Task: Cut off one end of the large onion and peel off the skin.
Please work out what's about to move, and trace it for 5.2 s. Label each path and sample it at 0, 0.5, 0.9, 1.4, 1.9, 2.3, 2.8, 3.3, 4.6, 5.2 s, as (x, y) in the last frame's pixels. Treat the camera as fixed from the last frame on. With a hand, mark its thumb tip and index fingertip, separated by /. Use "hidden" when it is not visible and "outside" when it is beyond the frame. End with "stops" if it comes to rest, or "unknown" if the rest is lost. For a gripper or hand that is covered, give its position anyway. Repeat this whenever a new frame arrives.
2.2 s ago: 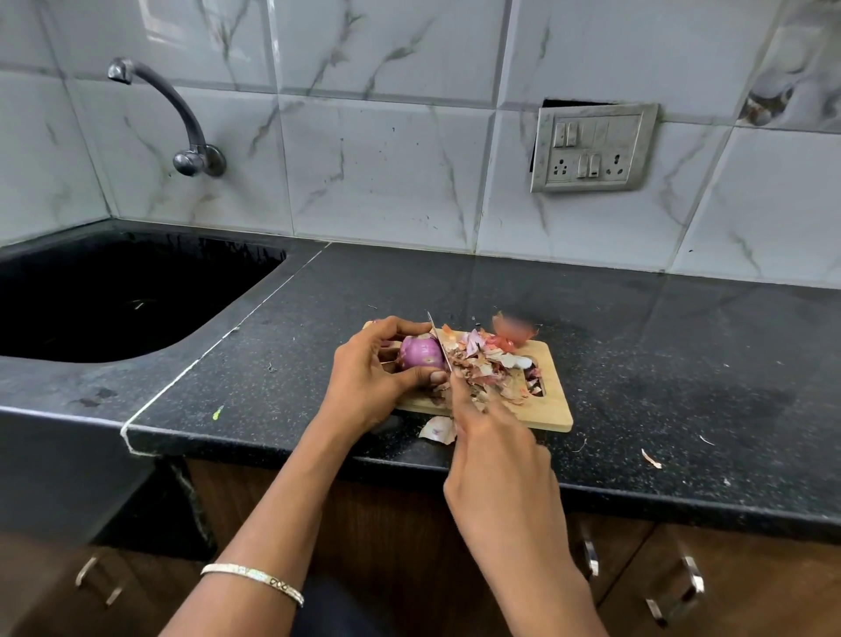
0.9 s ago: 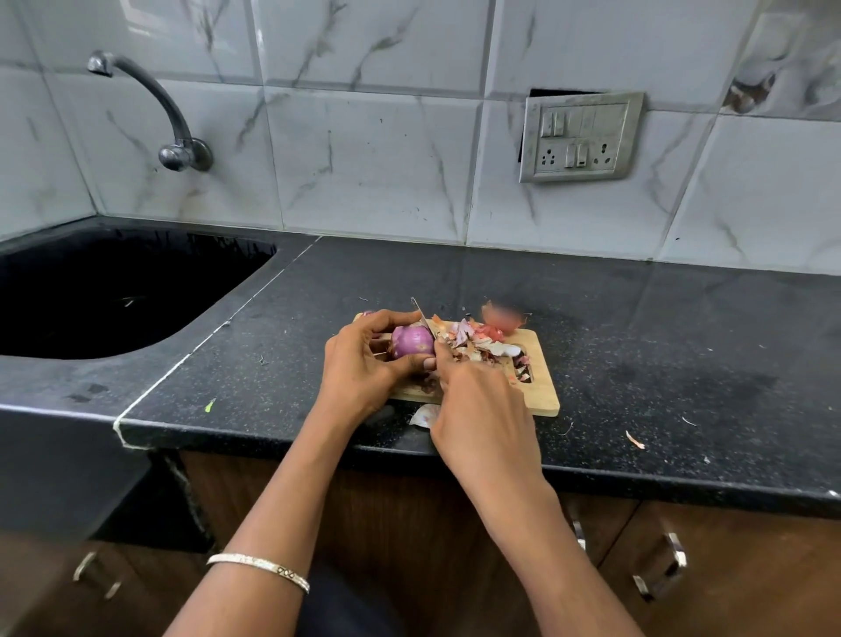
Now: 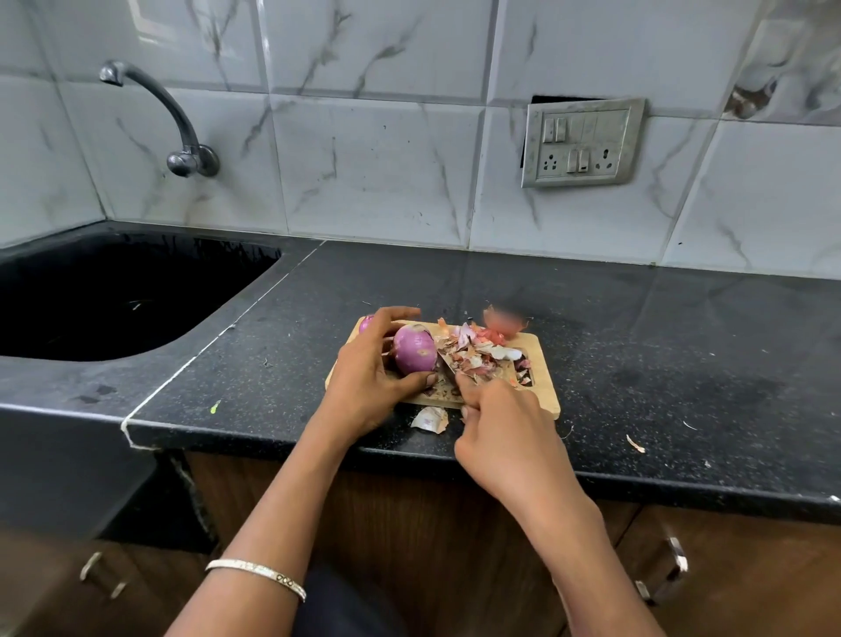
black-handled knife: (448, 370) (445, 367) (469, 341) (470, 345) (463, 351) (448, 358) (440, 363) (443, 368) (496, 347) (558, 361)
left hand: (435, 379)/(418, 316) (423, 371)/(395, 318) (414, 371)/(404, 315) (408, 376)/(407, 324) (431, 368)/(391, 324) (434, 369)/(394, 322) (427, 370)/(406, 327) (428, 370)/(405, 330) (428, 373)/(406, 332) (436, 372)/(404, 326)
right hand: (465, 404)/(458, 375) (464, 399)/(456, 368) (473, 361)/(470, 316) (479, 375)/(474, 331) (469, 367)/(464, 327) (458, 376)/(453, 330) (452, 388)/(451, 364) (453, 389)/(450, 369) (502, 363)/(503, 341) (571, 372)/(575, 360)

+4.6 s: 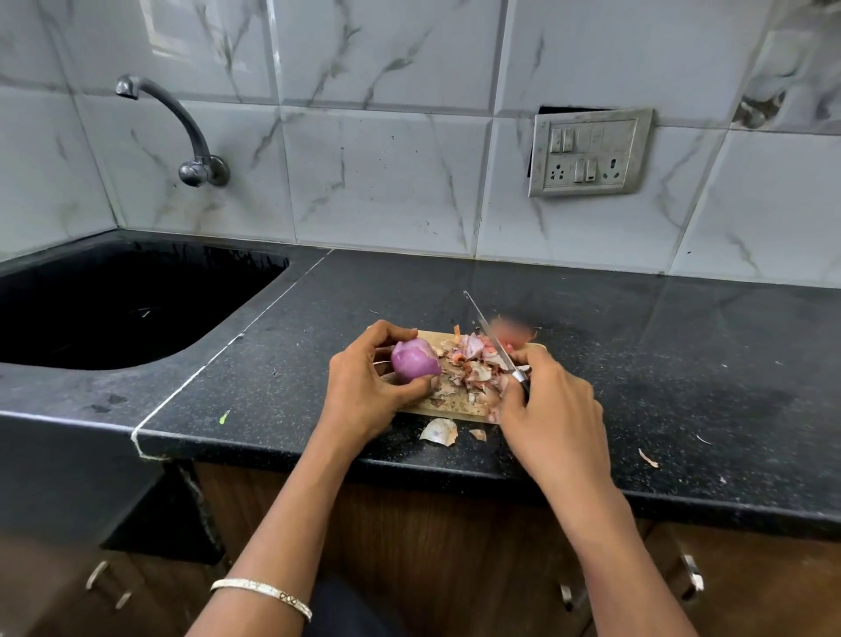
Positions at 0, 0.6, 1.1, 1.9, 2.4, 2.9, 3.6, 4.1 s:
large red onion: (415, 360) (423, 359) (419, 341) (428, 355) (428, 361) (417, 363) stops
black-handled knife: (506, 357) (568, 372) (588, 398) stops
left hand: (438, 383)/(415, 341) (445, 382)/(413, 336) (426, 346)/(418, 317) (400, 324)/(427, 325) (412, 329)/(434, 346) (388, 319)/(421, 350) (384, 322)/(421, 334) (384, 320)/(420, 336)
right hand: (512, 374)/(514, 351) (582, 382)/(585, 371) (435, 322)/(423, 323) (453, 320)/(442, 370) (456, 321)/(440, 373) (432, 326)/(420, 371) (403, 344)/(407, 355) (408, 358)/(408, 357)

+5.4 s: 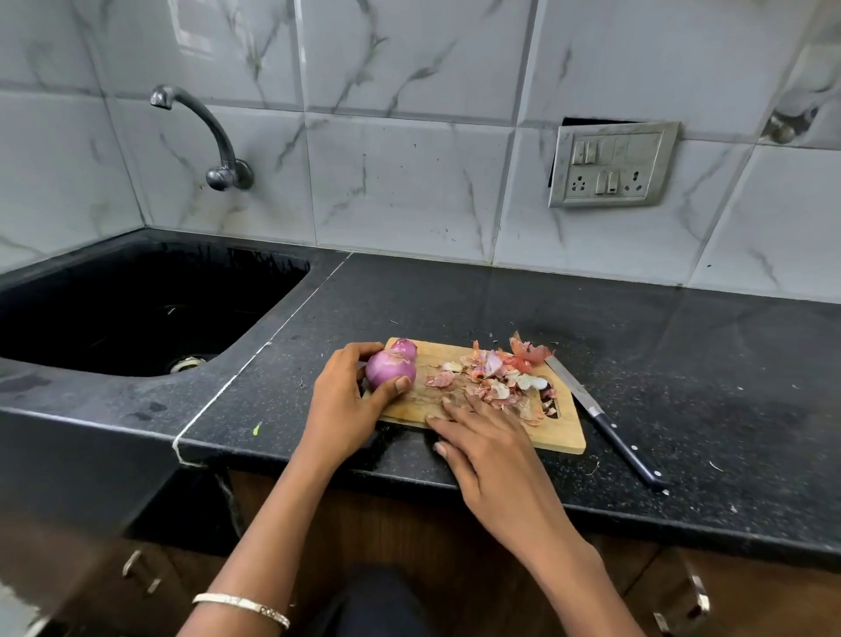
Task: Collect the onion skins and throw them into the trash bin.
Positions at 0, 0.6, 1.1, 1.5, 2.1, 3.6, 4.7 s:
large red onion: (390, 370) (408, 369) (386, 369) stops
pile of onion skins: (499, 374) (508, 380) (503, 381) (507, 382) (503, 382) (502, 369) outside
left hand: (407, 382)/(384, 348) (463, 391)/(429, 343) (522, 431)/(447, 380) (507, 420)/(447, 384) (501, 428)/(456, 396) (482, 403)/(481, 380) outside
right hand: (439, 440)/(426, 413) (533, 368)/(516, 356) (491, 338)/(501, 335) (510, 358)/(526, 340) (513, 416)/(517, 380) (489, 398)/(489, 371) outside

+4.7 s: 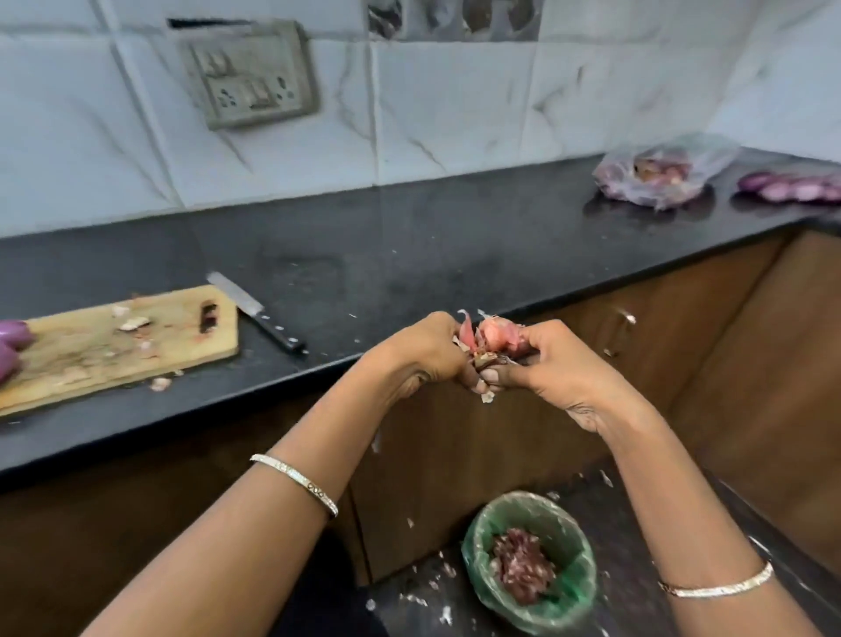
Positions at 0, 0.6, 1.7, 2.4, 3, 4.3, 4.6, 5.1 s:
pile of onion skins: (489, 341) (576, 510) (532, 575) (532, 575) hidden hidden hidden hidden
small onion skin scraps: (135, 328) (135, 328) (135, 328) (135, 328) (135, 328) (117, 365) (128, 362) (128, 362)
left hand: (477, 396)/(476, 370) (576, 526)/(564, 498) (532, 512)/(535, 500) (417, 430)/(422, 411) (92, 384)/(76, 363) (104, 400)/(72, 367) (123, 393)/(86, 356) (133, 390)/(92, 356)
right hand: (476, 378)/(472, 359) (578, 521)/(575, 510) (561, 516)/(556, 518) (449, 415)/(430, 399) (156, 314)/(176, 306) (144, 340)/(149, 329) (232, 292)/(207, 292) (228, 329)/(220, 317)

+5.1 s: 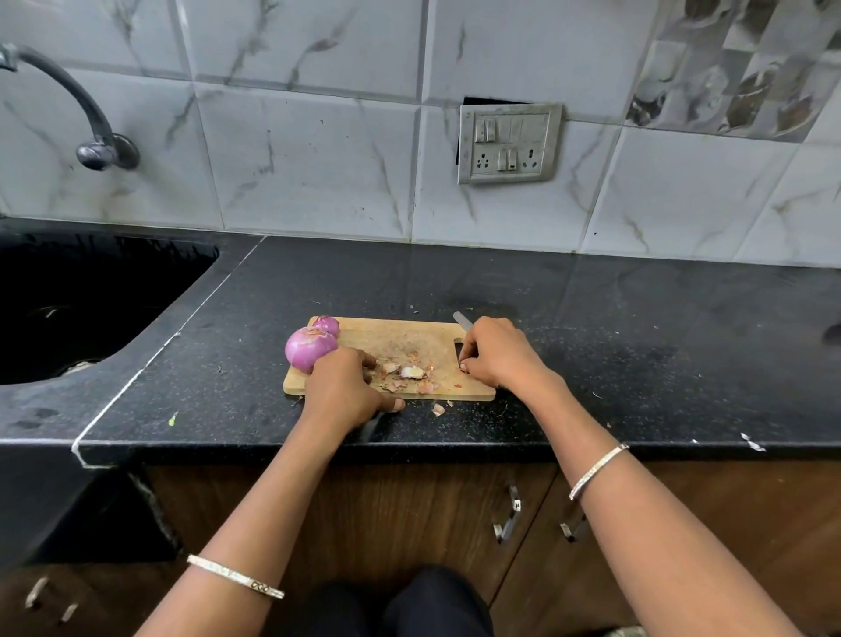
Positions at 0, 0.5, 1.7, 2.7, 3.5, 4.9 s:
small onion skin scraps: (407, 376) (407, 376) (407, 376) (395, 403) stops
left hand: (402, 400)/(369, 358) (392, 390)/(371, 361) (377, 390)/(370, 374) (390, 467)/(429, 473) (398, 474)/(449, 488) (408, 471)/(453, 484)
right hand: (469, 365)/(459, 350) (436, 342)/(435, 341) (455, 334)/(444, 335) (388, 379)/(382, 398) (384, 350)/(383, 348) (414, 390)/(413, 372)

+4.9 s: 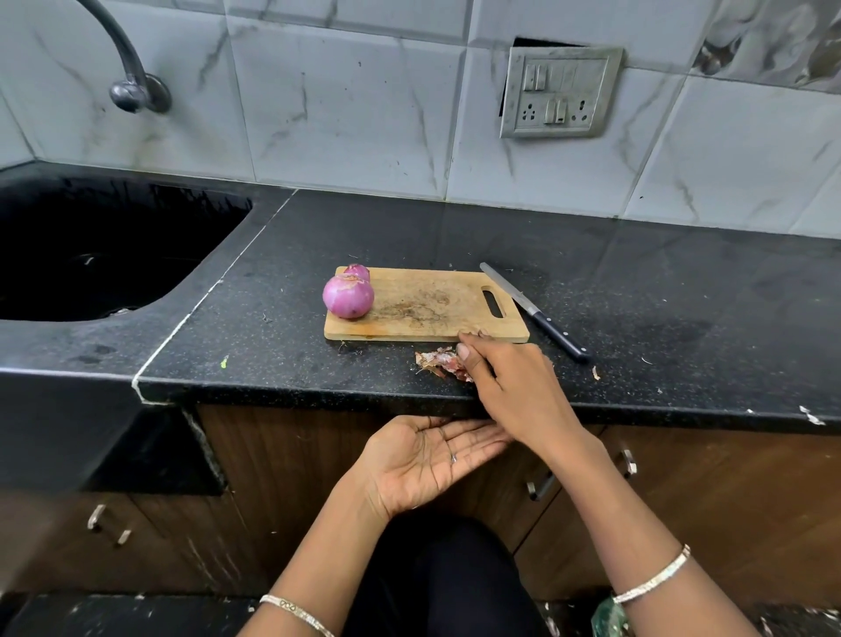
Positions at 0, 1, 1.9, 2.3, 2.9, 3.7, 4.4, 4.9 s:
small onion skin scraps: (444, 363) (445, 439) (455, 448) (427, 450) (421, 445) (409, 450) (389, 452) (446, 461)
left hand: (453, 425)/(499, 440) (448, 416)/(485, 415) (463, 424)/(503, 434) (436, 412)/(483, 424) (414, 416)/(464, 432) (421, 420)/(455, 422) (401, 416)/(444, 422) (458, 437)/(499, 439)
right hand: (464, 346)/(460, 329) (445, 411)/(427, 393) (483, 364)/(494, 346) (405, 365)/(400, 339) (369, 359)/(352, 351) (435, 433)/(399, 418) (393, 388)/(362, 365) (499, 417)/(495, 409)

